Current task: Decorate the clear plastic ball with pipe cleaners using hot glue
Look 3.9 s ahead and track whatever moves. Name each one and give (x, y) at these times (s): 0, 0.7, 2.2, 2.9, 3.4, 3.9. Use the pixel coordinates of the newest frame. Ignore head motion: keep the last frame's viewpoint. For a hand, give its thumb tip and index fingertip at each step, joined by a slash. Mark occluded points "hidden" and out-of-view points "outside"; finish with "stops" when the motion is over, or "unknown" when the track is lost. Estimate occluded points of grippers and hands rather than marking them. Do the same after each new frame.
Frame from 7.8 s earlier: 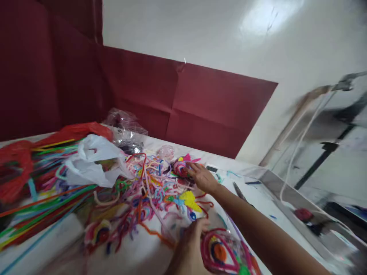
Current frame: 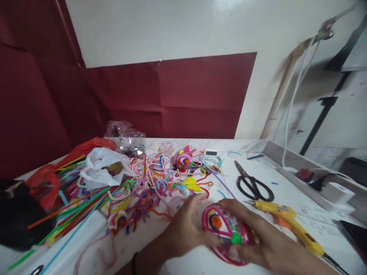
clear plastic ball decorated with pipe cleaners: (227, 233) (228, 230) (226, 236) (220, 224) (196, 206) (180, 186)
left hand: (218, 241)/(205, 196) (173, 196)/(172, 201) (226, 262)/(213, 199) (213, 244)/(196, 189) (179, 202)/(188, 195) (166, 185)/(176, 200)
right hand: (229, 248)/(217, 207) (232, 248)/(220, 206) (232, 263)/(239, 211) (224, 267)/(251, 198) (219, 262)/(252, 180) (214, 216)/(211, 211)

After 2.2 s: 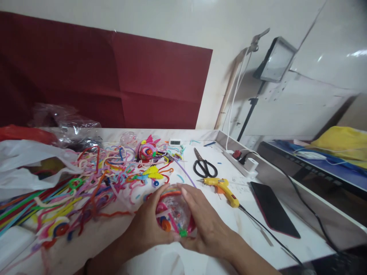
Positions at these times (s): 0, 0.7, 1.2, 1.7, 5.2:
clear plastic ball decorated with pipe cleaners: (174, 215) (170, 206) (150, 195) (133, 178) (153, 190)
left hand: (175, 236)/(168, 185) (165, 225)/(153, 179) (131, 195)/(143, 186) (113, 180)/(128, 193) (144, 216)/(140, 173)
right hand: (177, 236)/(181, 191) (168, 242)/(192, 178) (161, 240)/(194, 163) (164, 200)/(163, 196) (168, 199)/(162, 173)

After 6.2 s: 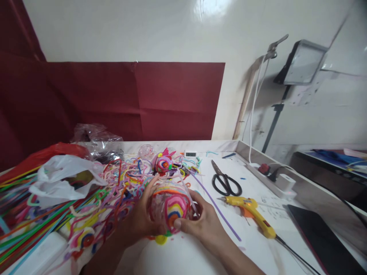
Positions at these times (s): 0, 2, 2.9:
yellow hot glue gun: (251, 210) (251, 209) (275, 205)
pale pink pipe cleaner: hidden (230, 266) (221, 262)
left hand: (166, 232)/(158, 180) (166, 229)/(158, 184) (170, 239)/(162, 187)
right hand: (172, 228)/(177, 192) (252, 218)/(257, 216) (263, 216)/(257, 213)

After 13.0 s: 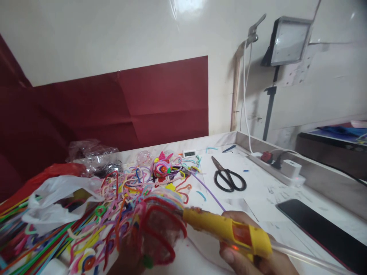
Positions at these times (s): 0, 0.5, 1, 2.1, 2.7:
clear plastic ball decorated with pipe cleaners: hidden hidden (168, 228) (162, 217) (158, 208)
yellow hot glue gun: hidden hidden hidden (231, 210) (236, 217)
pale pink pipe cleaner: hidden hidden (219, 268) outside hidden

